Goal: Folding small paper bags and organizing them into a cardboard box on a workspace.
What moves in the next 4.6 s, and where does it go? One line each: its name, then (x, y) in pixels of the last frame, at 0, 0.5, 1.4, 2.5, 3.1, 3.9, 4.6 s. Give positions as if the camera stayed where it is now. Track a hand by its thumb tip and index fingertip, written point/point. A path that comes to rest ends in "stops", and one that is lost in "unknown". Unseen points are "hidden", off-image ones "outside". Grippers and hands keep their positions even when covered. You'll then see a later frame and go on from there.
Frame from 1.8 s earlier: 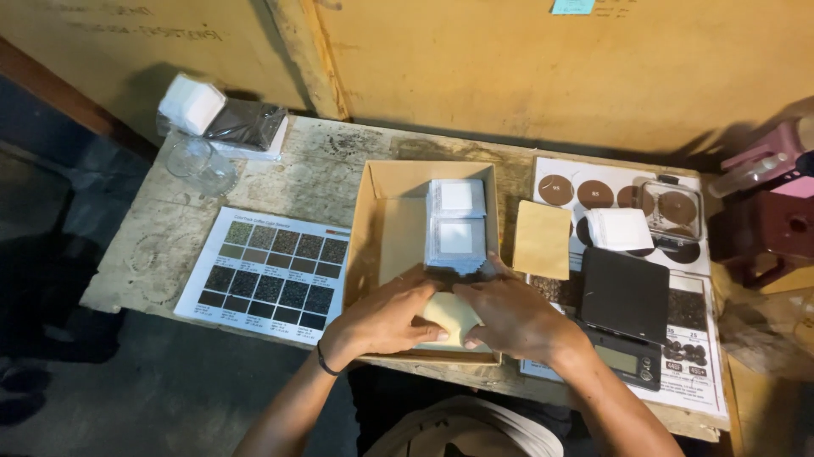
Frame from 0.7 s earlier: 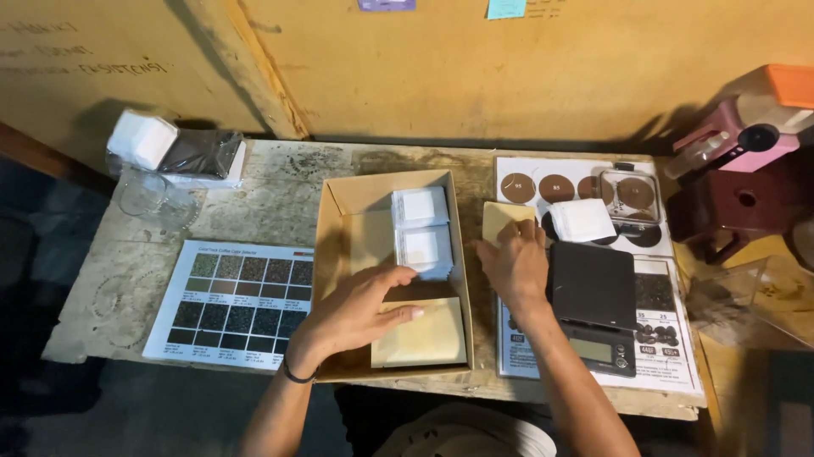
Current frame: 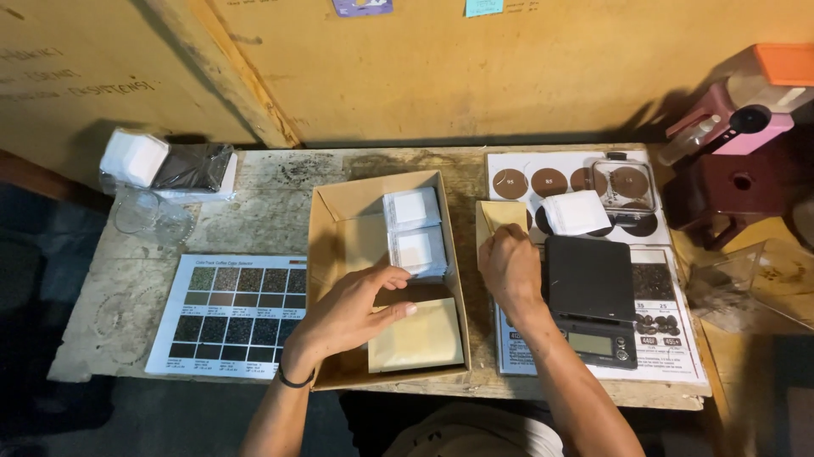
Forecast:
kraft paper bag: (500, 228) (496, 228) (393, 249) (388, 257) (389, 258) (374, 248) (345, 288)
left hand: (409, 309)/(407, 282) (404, 306)/(403, 280) (382, 277)/(375, 292) (391, 297)/(386, 274) (385, 293)/(386, 295) (385, 301)/(382, 315) (338, 259)/(355, 233)
right hand: (494, 246)/(498, 248) (490, 239)/(492, 246) (421, 253)/(438, 231) (396, 286)/(395, 286) (388, 312)/(389, 300) (408, 285)/(402, 287) (408, 314)/(410, 304)

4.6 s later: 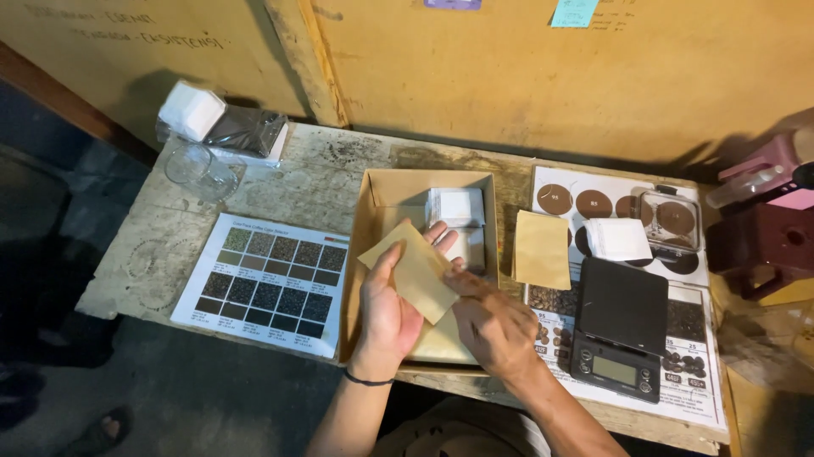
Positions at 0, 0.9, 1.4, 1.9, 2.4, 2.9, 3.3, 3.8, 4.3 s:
kraft paper bag: (413, 270) (423, 270) (425, 268) (422, 261) (421, 262) (424, 262) (430, 262) stops
left hand: (398, 242)/(415, 220) (409, 245)/(431, 222) (383, 240)/(440, 217) (384, 232)/(439, 217) (383, 234)/(420, 205) (376, 240)/(396, 199) (380, 232)/(415, 194) (375, 225)/(421, 191) (370, 224)/(424, 193)
right hand: (456, 307)/(461, 298) (454, 321)/(450, 312) (460, 310)/(458, 318) (448, 324)/(445, 312) (447, 329)/(443, 313) (445, 329)/(447, 323) (443, 329)/(445, 319) (441, 321)/(437, 296) (439, 320)/(439, 305)

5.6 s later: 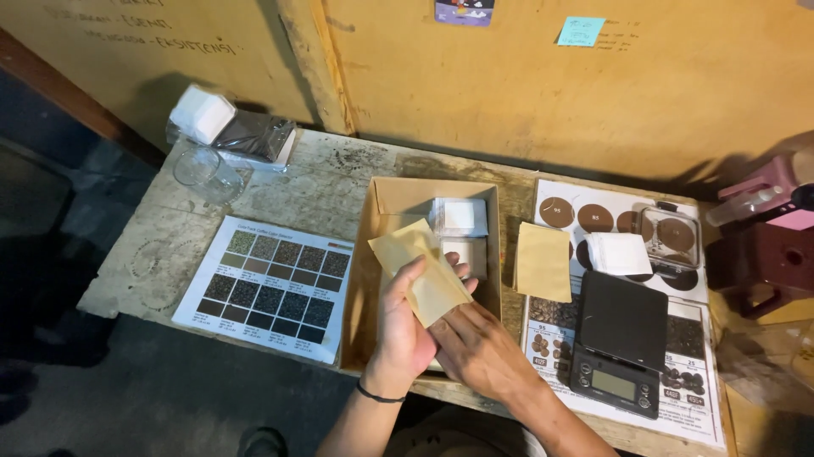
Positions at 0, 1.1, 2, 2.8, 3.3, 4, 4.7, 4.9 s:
kraft paper bag: (420, 270) (402, 270) (384, 255) (386, 250) (385, 238) (397, 236) (408, 240) (410, 239)
white drip coffee filter sachet: (467, 255) (467, 255) (467, 255) (448, 258) (465, 266) (456, 310) (465, 318) (468, 319)
left hand: (420, 261)/(438, 247) (410, 256)/(419, 253) (385, 232)/(398, 230) (386, 227)/(400, 226) (385, 221)/(400, 214) (404, 222)/(436, 209) (421, 238)/(444, 219) (426, 243)/(443, 209)
right hand: (437, 339)/(430, 321) (423, 337)/(423, 304) (455, 279)/(457, 252) (469, 243)/(458, 241) (481, 258)/(497, 229) (458, 271)/(459, 263) (450, 273)/(462, 270) (451, 270)/(465, 267)

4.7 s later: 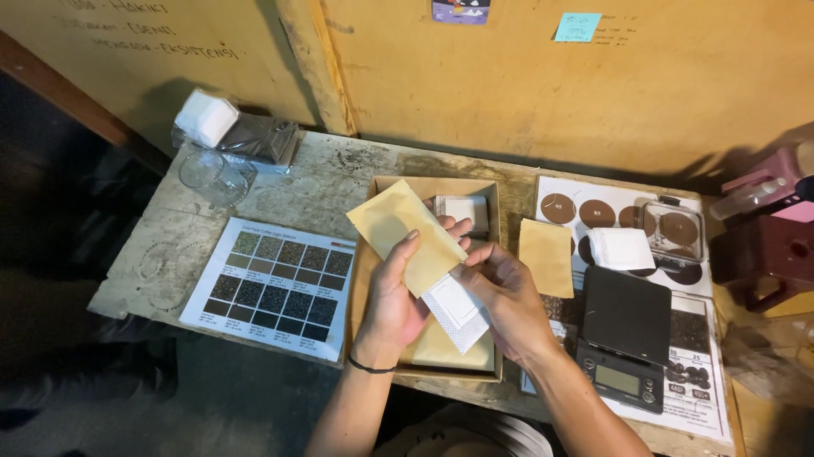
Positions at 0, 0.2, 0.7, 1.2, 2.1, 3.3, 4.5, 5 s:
left hand: (418, 235)/(441, 215) (423, 239)/(439, 206) (427, 244)/(447, 211) (432, 243)/(455, 212) (429, 247)/(457, 218) (422, 255)/(455, 226) (422, 273)/(446, 224) (433, 278)/(458, 238)
right hand: (448, 269)/(460, 266) (449, 266)/(462, 263) (461, 273)/(486, 263) (461, 269)/(473, 266) (457, 285)/(472, 271) (453, 292)/(474, 267) (454, 309)/(467, 284) (450, 306)/(469, 284)

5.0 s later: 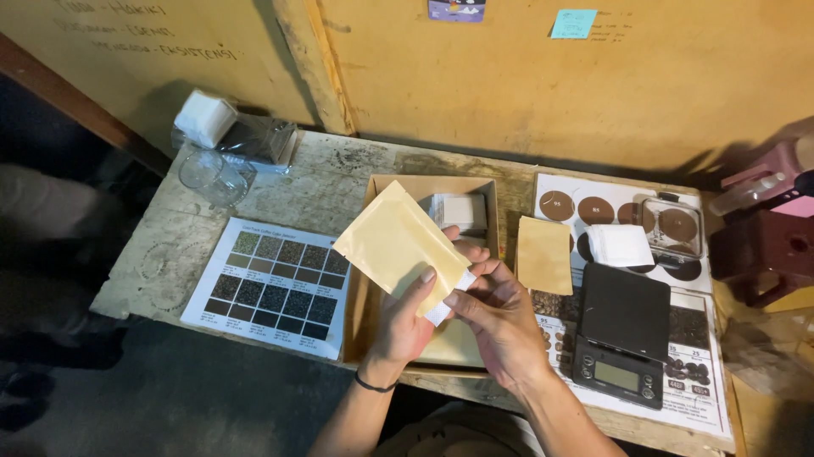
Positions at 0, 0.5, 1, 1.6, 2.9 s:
left hand: (431, 272)/(456, 233) (432, 269)/(460, 228) (401, 238)/(453, 225) (416, 240)/(440, 221) (417, 242)/(435, 239)
right hand: (449, 300)/(468, 279) (456, 297)/(470, 268) (467, 287)/(473, 300) (460, 289)/(463, 300) (460, 288)/(452, 291)

